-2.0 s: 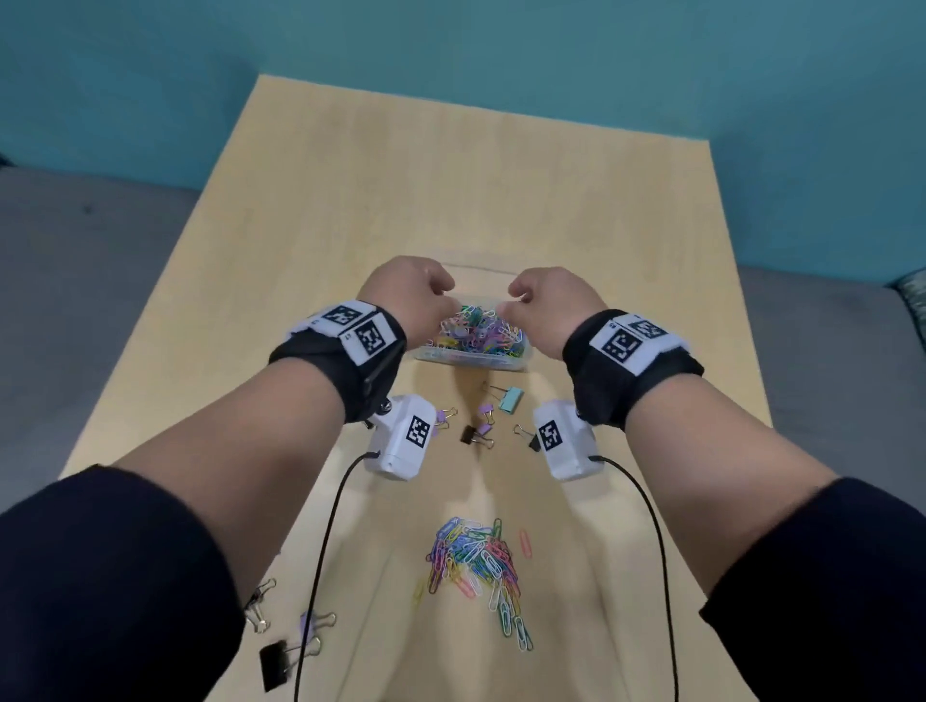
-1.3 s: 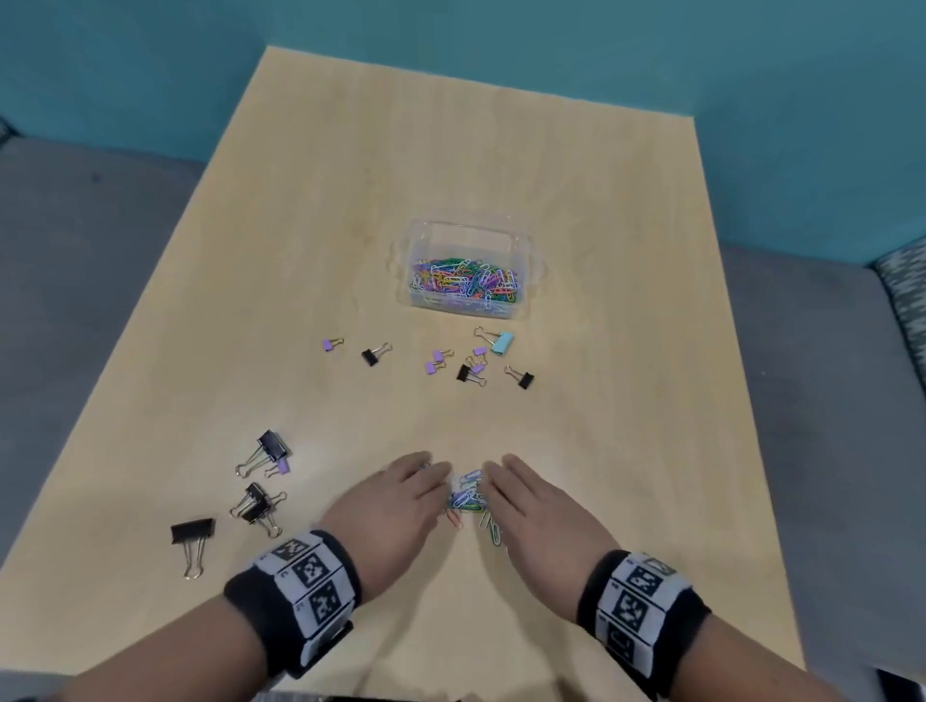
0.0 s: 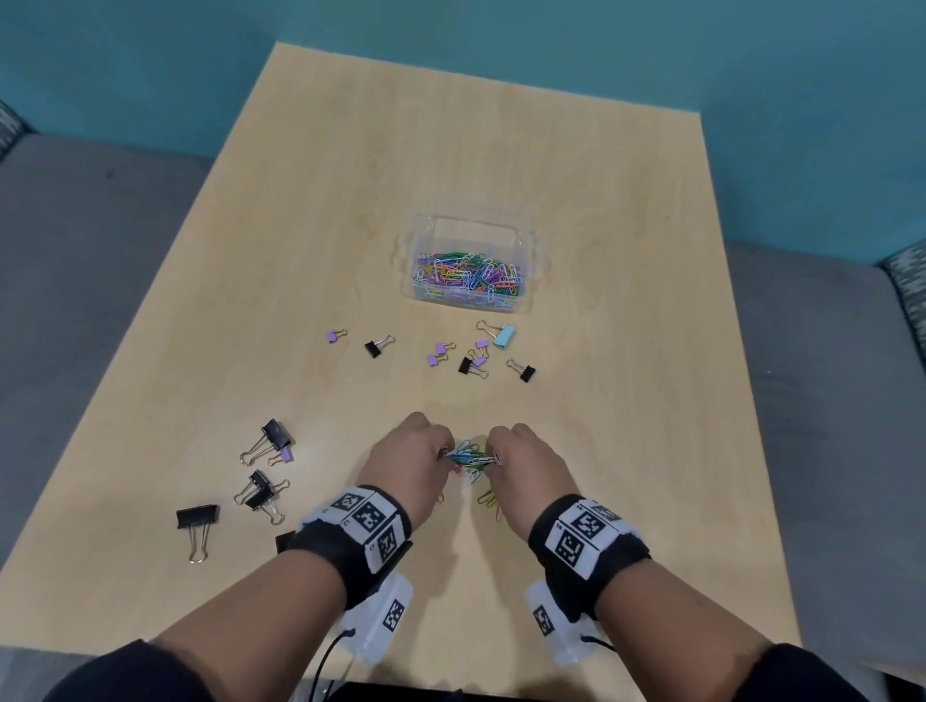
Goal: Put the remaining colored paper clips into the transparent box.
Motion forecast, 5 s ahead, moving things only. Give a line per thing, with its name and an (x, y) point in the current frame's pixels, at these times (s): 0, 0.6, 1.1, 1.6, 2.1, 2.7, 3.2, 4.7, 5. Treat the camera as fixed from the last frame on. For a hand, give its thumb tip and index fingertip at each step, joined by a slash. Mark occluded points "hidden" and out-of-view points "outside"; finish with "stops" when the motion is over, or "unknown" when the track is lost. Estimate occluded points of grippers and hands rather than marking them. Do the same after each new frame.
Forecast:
pile of colored paper clips: (469, 459) (470, 470) (470, 470) (469, 464) (472, 492) (475, 480) (470, 486) stops
left hand: (448, 451)/(452, 450) (433, 425)/(434, 415) (464, 238)/(460, 226) (440, 457)/(448, 436) (412, 536)/(423, 458) (455, 470)/(454, 466) (441, 469)/(438, 469) (434, 506)/(449, 490) (437, 514)/(443, 516)
right hand: (497, 461)/(493, 458) (514, 422)/(518, 419) (502, 231)/(501, 230) (511, 479)/(485, 436) (517, 533)/(515, 469) (493, 475)/(489, 475) (503, 464)/(505, 466) (505, 523)/(482, 479) (506, 537)/(484, 531)

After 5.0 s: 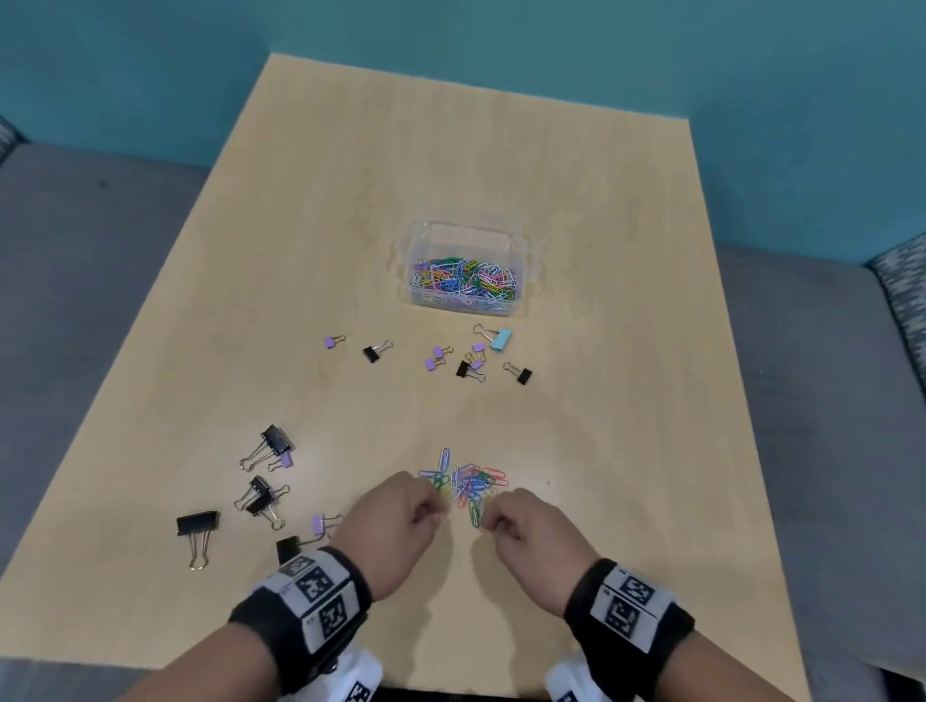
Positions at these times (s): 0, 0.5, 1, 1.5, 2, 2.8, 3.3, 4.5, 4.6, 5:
pile of colored paper clips: (466, 482) (466, 477) (472, 457) (461, 457) (461, 457) (465, 479) (453, 456) (455, 444) stops
left hand: (437, 517)/(443, 519) (453, 496)/(460, 446) (439, 450)/(444, 452) (425, 431)/(424, 433) (444, 236)/(441, 236) (430, 517)/(446, 481) (431, 474)/(441, 474) (426, 438)/(434, 443) (424, 440)/(431, 444) (419, 377)/(413, 367)
right hand: (506, 538)/(484, 533) (464, 505)/(475, 455) (491, 460)/(490, 455) (506, 443)/(511, 443) (512, 224)/(519, 215) (500, 511)/(476, 461) (485, 489)/(464, 484) (499, 458)/(487, 448) (510, 447)/(500, 446) (521, 380)/(522, 376)

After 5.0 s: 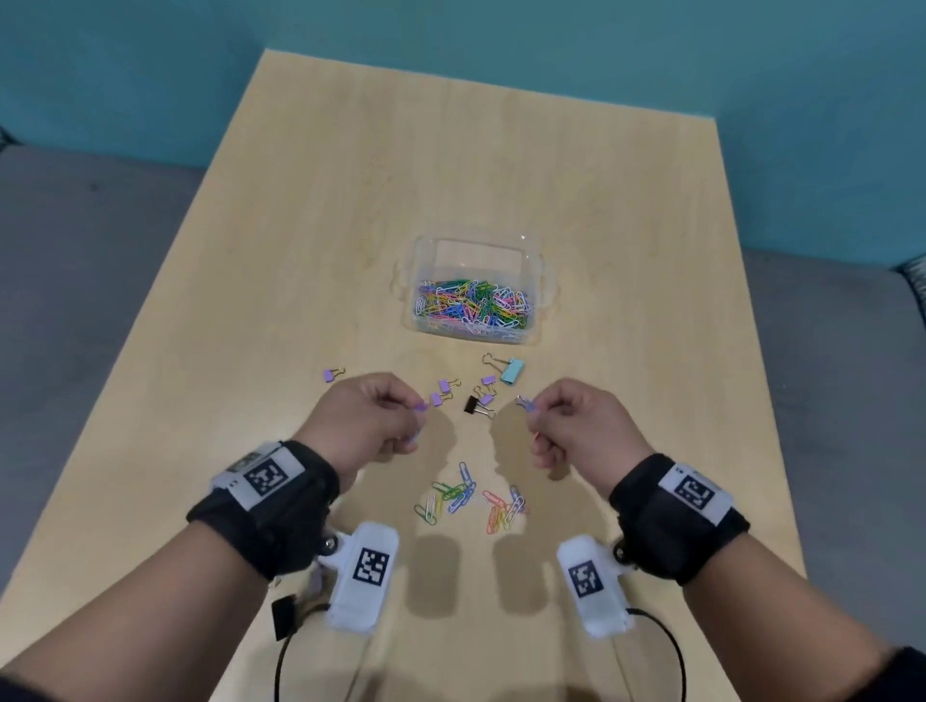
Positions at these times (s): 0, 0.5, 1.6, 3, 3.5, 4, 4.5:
left hand: (424, 425)/(417, 416) (446, 277)/(449, 257) (444, 522)/(451, 498) (428, 441)/(417, 431) (458, 282)/(460, 268) (449, 536)/(426, 511) (427, 529)/(435, 527)
right hand: (535, 424)/(537, 423) (528, 281)/(526, 267) (484, 531)/(482, 504) (542, 450)/(538, 433) (517, 277)/(514, 263) (503, 537)/(511, 516) (520, 519)/(501, 513)

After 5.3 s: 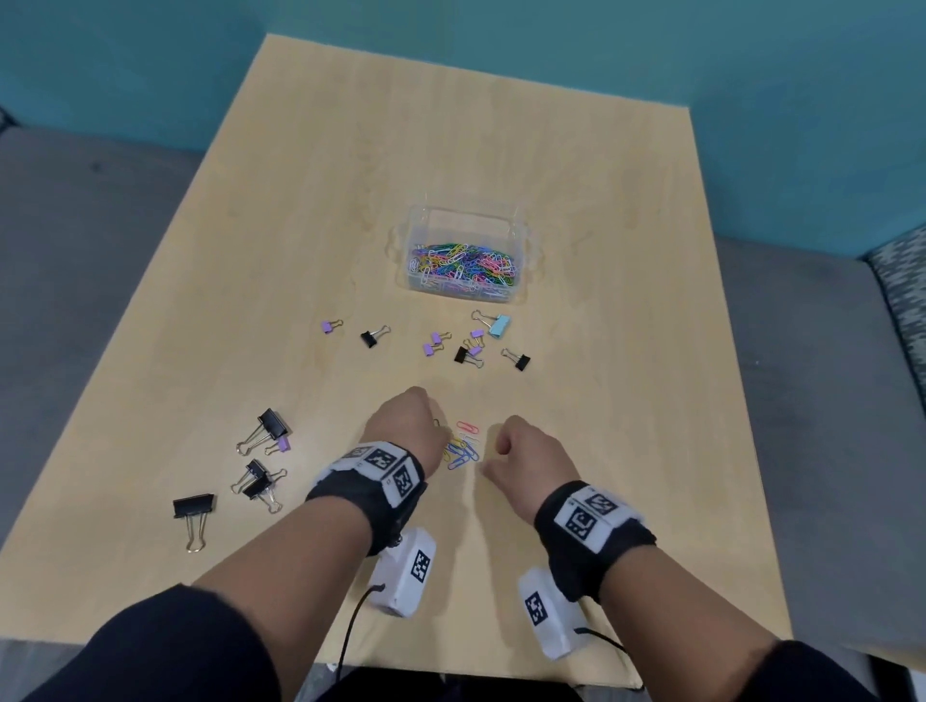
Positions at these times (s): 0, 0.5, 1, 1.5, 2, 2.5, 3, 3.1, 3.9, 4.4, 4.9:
left hand: (441, 425)/(429, 423) (438, 436)/(435, 437) (414, 426)/(414, 421) (438, 450)/(438, 454) (425, 459)/(426, 461) (432, 433)/(435, 430) (451, 453)/(453, 454) (454, 455)/(456, 457) (433, 458)/(448, 452) (457, 492)/(470, 495) (459, 504)/(465, 506)
right hand: (488, 460)/(505, 455) (502, 460)/(485, 455) (494, 435)/(491, 432) (492, 447)/(493, 449) (502, 454)/(492, 449) (462, 466)/(472, 459) (481, 473)/(480, 469) (487, 475)/(477, 469) (517, 444)/(510, 436) (475, 434)/(476, 424) (473, 433)/(472, 432)

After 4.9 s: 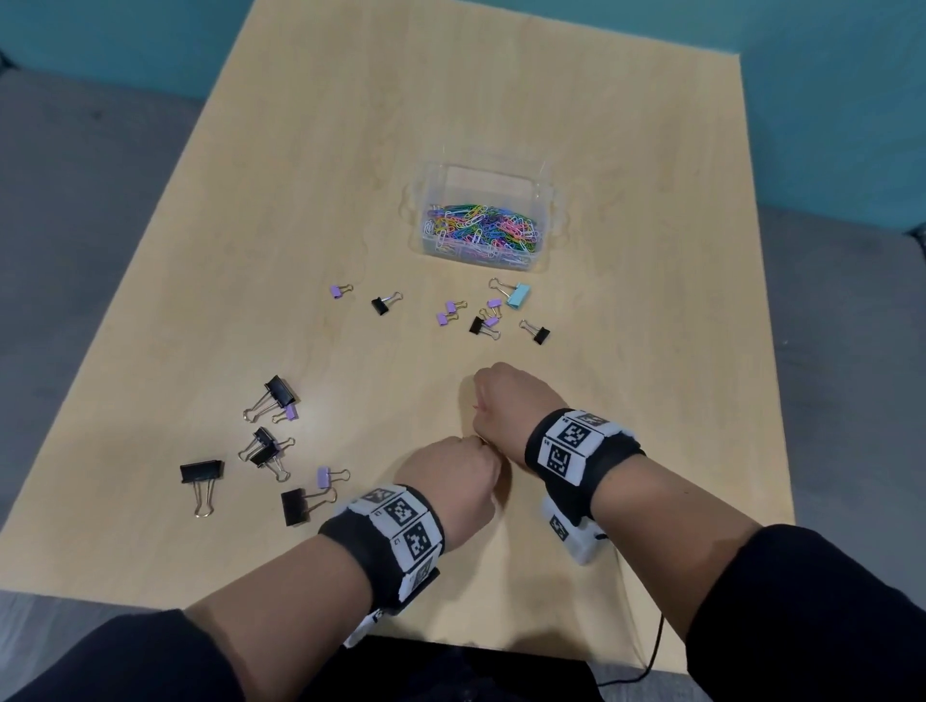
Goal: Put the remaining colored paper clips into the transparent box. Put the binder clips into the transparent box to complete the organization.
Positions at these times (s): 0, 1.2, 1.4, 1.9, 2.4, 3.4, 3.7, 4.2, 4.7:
small black binder clip: (383, 304) (383, 304) (383, 304) (383, 304) (383, 304) (385, 298) (394, 299) (294, 303) hidden
small black binder clip: (538, 333) (538, 333) (538, 333) (536, 334) (534, 336) hidden hidden (556, 315) hidden
left hand: (471, 480)/(477, 483) (449, 271)/(455, 270) (461, 200)/(463, 199) (462, 142)/(460, 152) (354, 301)/(357, 277) (401, 301)/(370, 285) (396, 300)/(375, 300) (304, 282)/(315, 264) (245, 452)/(203, 436)
right hand: (487, 408)/(486, 407) (490, 415)/(483, 408) (531, 287)/(522, 274) (544, 169)/(541, 189) (541, 342)/(538, 330) (510, 302)/(530, 284) (516, 290)/(540, 298) (546, 293)/(538, 282) (461, 337)/(485, 320)

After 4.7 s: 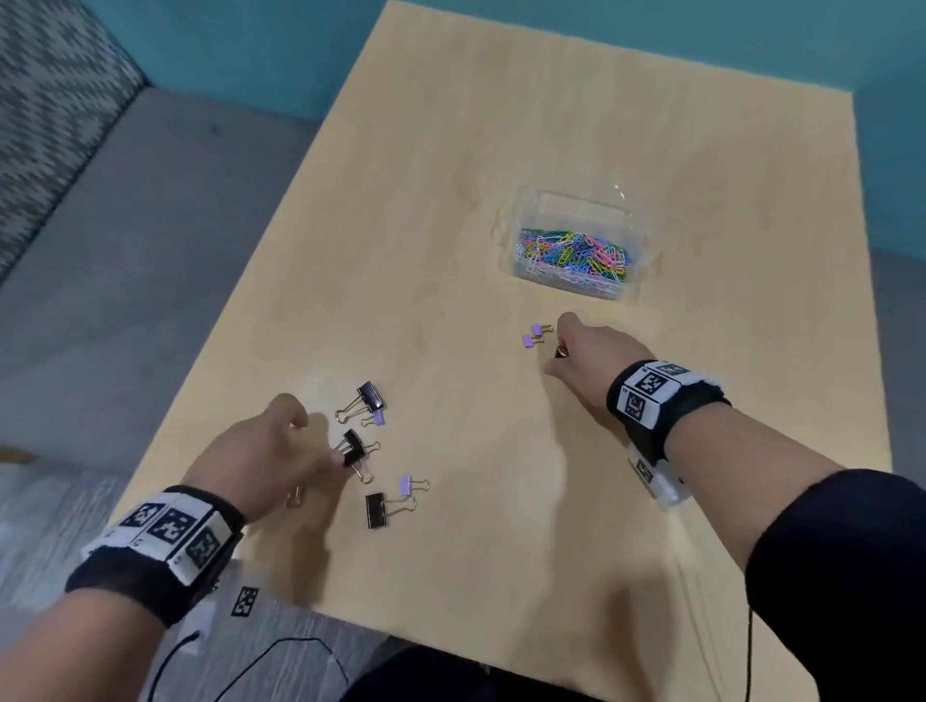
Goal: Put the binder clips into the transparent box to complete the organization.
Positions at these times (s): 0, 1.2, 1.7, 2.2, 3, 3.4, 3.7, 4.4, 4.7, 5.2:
small purple binder clip: (538, 330) (538, 330) (538, 330) (538, 330) (538, 330) (538, 330) (538, 330) (556, 345) (565, 352) (580, 364)
large black binder clip: (295, 485) (305, 405) hidden hidden (544, 176) (590, 207) (618, 226) stops
black binder clip: (368, 398) (368, 398) (372, 401) (377, 403) (536, 276) (604, 222) (601, 210) stops
medium black binder clip: (353, 443) (353, 443) (353, 443) (353, 443) (353, 443) (353, 443) (353, 443) (349, 438) (320, 433) (260, 422)
left hand: (338, 451)/(302, 432) (317, 365)/(310, 384) (408, 393)/(372, 375) (397, 405)/(374, 392) (574, 157)/(550, 158) (612, 195)/(595, 186) (522, 194)/(507, 199) (369, 436)/(337, 426) (357, 425)/(349, 425) (254, 407)/(273, 398)
right hand: (547, 361)/(572, 346) (609, 311)/(613, 322) (560, 327)/(583, 323) (581, 192)/(601, 191) (574, 323)/(581, 307) (596, 350)/(570, 327) (584, 350)/(570, 337) (524, 317)/(548, 309) (541, 326)/(545, 317) (571, 340)/(569, 333)

